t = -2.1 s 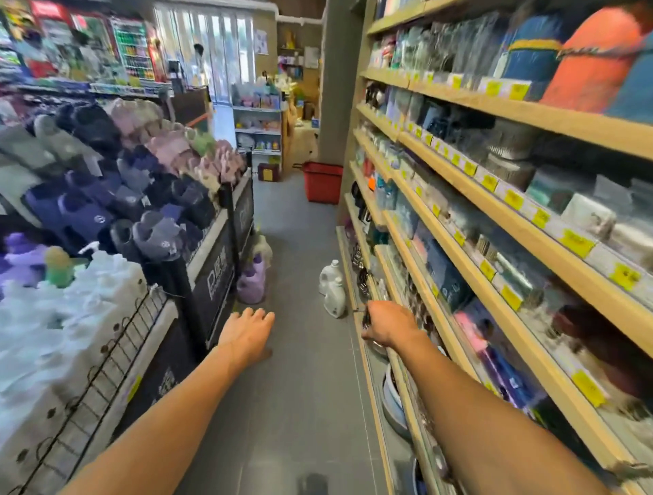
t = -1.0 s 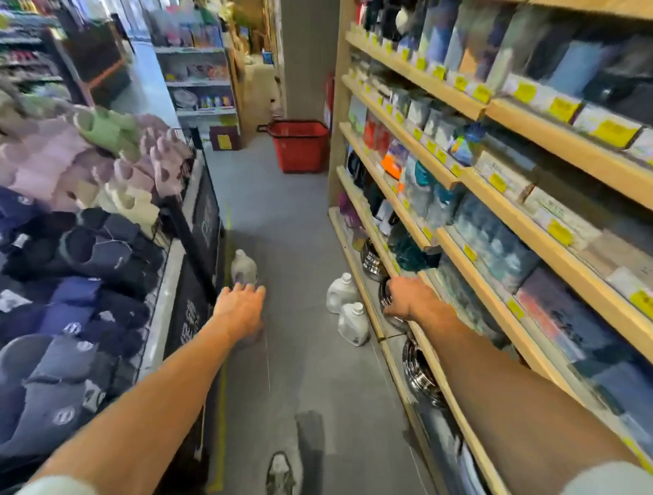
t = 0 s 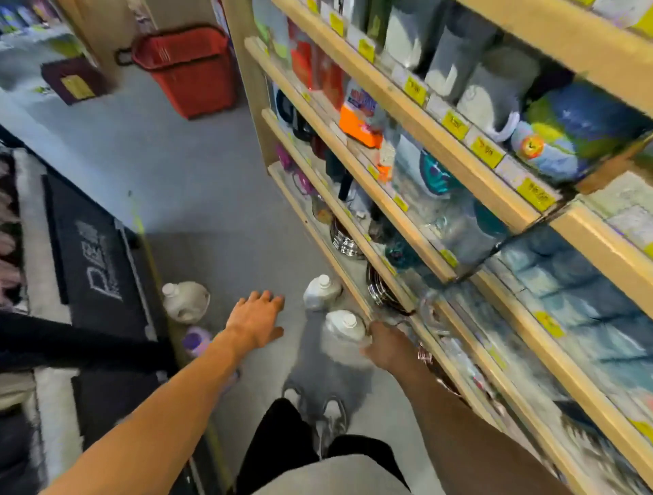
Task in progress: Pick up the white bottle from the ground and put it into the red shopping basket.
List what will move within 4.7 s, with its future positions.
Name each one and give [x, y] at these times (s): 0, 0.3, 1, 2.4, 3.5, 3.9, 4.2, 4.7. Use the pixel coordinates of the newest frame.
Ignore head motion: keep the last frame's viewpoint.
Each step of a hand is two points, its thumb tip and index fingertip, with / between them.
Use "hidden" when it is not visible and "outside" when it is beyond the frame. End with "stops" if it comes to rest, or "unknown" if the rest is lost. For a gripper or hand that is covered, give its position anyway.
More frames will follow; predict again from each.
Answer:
white detergent bottle: [345, 326] [345, 326] [345, 329] [154, 346] outside outside hidden hidden
left hand: [284, 328]/[279, 303] [293, 335]/[293, 318] [336, 333]/[336, 312] [170, 340]/[136, 304] unknown
right hand: [361, 350]/[367, 333] [353, 339]/[363, 333] [339, 329]/[347, 314] [179, 298]/[142, 290] unknown

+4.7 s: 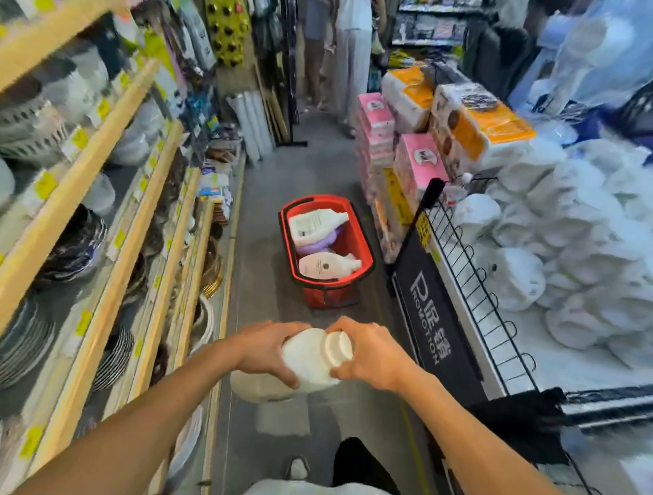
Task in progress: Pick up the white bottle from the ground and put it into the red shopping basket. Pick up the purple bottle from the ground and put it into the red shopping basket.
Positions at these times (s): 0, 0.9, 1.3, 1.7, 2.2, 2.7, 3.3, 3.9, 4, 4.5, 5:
white detergent bottle: [298, 364] [302, 198] [307, 192] [321, 226] [322, 240] [324, 221] [324, 221] hidden hidden hidden hidden
left hand: [299, 383]/[316, 328] [297, 198]/[317, 187] [296, 181]/[320, 180] [320, 216]/[334, 217] [331, 222]/[335, 220] [330, 191]/[336, 188] [358, 165]/[375, 163] [383, 304]/[420, 312] [380, 347]/[423, 365] outside unknown
right hand: [331, 372]/[328, 331] [315, 193]/[321, 180] [310, 186]/[320, 180] [332, 219]/[340, 216] [346, 233]/[357, 236] [345, 209]/[356, 207] [359, 185]/[378, 187] [351, 371]/[380, 401] [339, 428]/[367, 476] outside unknown

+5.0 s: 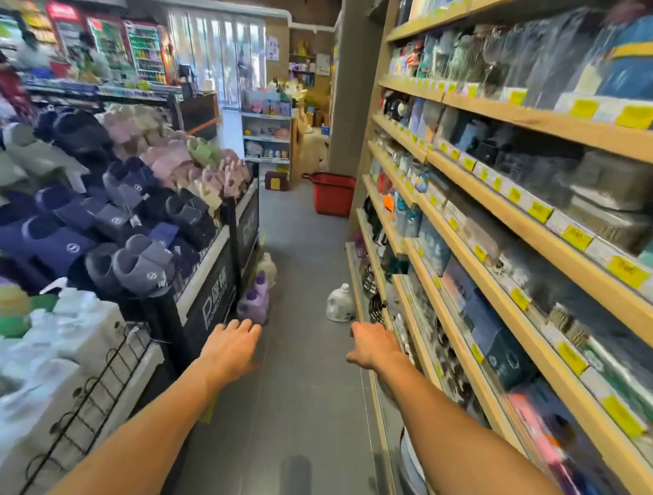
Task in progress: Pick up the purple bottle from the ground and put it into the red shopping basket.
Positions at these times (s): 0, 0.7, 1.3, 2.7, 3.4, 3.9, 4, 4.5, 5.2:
purple detergent bottle: [252, 308] [252, 308] [252, 308] [249, 307] [251, 263] [227, 235] [222, 237] [226, 294] [224, 465]
left hand: [262, 360]/[257, 329] [231, 268]/[230, 255] [229, 240]/[227, 233] [248, 304]/[245, 296] [254, 257]/[246, 252] [238, 223]/[214, 223] [232, 224]/[204, 224] [232, 271]/[193, 286] [227, 426]/[174, 485]
right hand: [345, 356]/[354, 335] [288, 260]/[296, 252] [271, 236]/[277, 234] [251, 303]/[249, 295] [259, 252]/[249, 250] [233, 213]/[217, 213] [226, 213]/[209, 215] [216, 262]/[195, 272] [192, 429]/[163, 483]

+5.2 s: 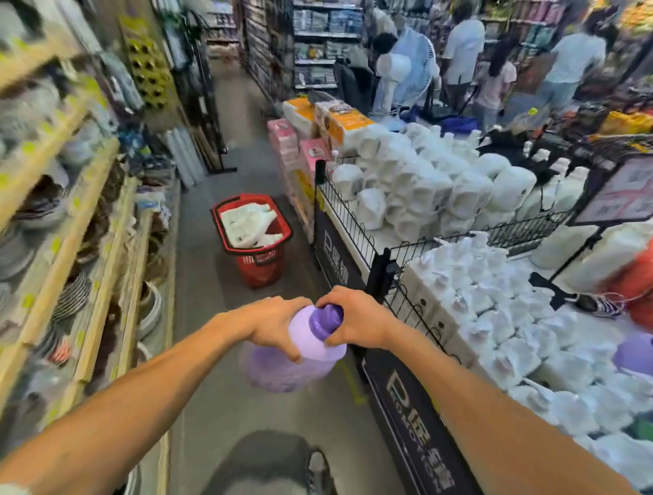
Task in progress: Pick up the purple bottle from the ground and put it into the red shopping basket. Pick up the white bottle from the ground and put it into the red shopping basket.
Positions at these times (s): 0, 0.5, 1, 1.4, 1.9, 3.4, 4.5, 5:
purple detergent bottle: [296, 352] [249, 264] [200, 211] [218, 187] [232, 174] [250, 183] hidden hidden
left hand: [301, 360]/[316, 315] [255, 268]/[260, 240] [205, 214]/[216, 196] [221, 189]/[231, 178] [231, 177]/[242, 170] [255, 171]/[259, 166] [284, 215]/[306, 212] [258, 347]/[283, 362]
right hand: [327, 343]/[318, 306] [269, 253]/[260, 232] [218, 205]/[214, 189] [232, 181]/[231, 170] [242, 174]/[242, 167] [276, 179]/[282, 177] [263, 250]/[277, 261] [144, 428]/[130, 483]

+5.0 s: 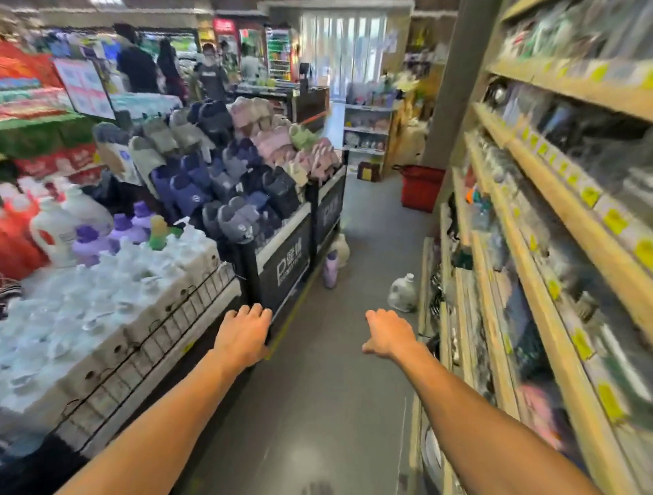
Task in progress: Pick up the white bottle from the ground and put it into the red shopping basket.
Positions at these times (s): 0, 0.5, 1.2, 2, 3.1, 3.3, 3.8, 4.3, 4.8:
white detergent bottle: [403, 294] [403, 294] [403, 294] [403, 294] [403, 296] [400, 288] [363, 216] [338, 189] [342, 227]
left hand: [273, 347]/[269, 316] [331, 256]/[330, 240] [378, 219]/[377, 208] [387, 223]/[387, 219] [402, 285]/[403, 282] [396, 277]/[398, 273] [371, 205]/[370, 199] [353, 174]/[338, 165] [354, 204]/[333, 198]
right hand: [362, 347]/[371, 322] [403, 272]/[413, 257] [421, 222]/[428, 214] [416, 231]/[422, 232] [408, 285]/[408, 279] [405, 277]/[405, 272] [380, 204]/[376, 199] [353, 165]/[341, 162] [346, 193]/[332, 193]

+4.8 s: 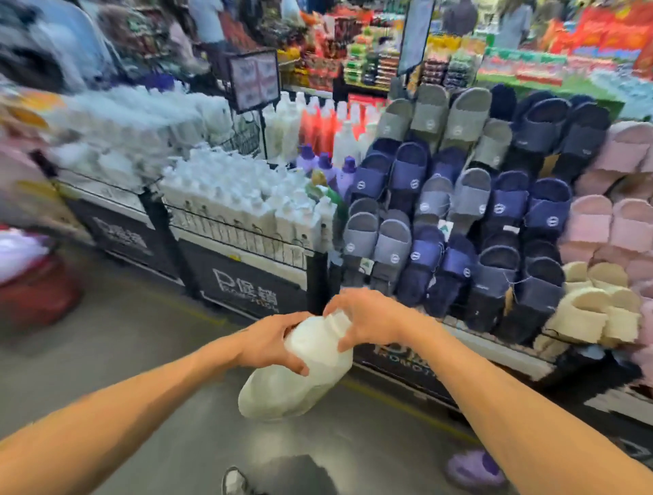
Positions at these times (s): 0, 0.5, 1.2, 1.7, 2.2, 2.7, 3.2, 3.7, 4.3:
white detergent bottle: [298, 367] [91, 303] outside outside outside outside outside outside outside
left hand: [308, 372]/[322, 323] [83, 300]/[96, 254] outside outside outside outside outside outside outside
right hand: [335, 347]/[322, 313] [112, 276]/[99, 253] outside outside outside outside outside outside outside

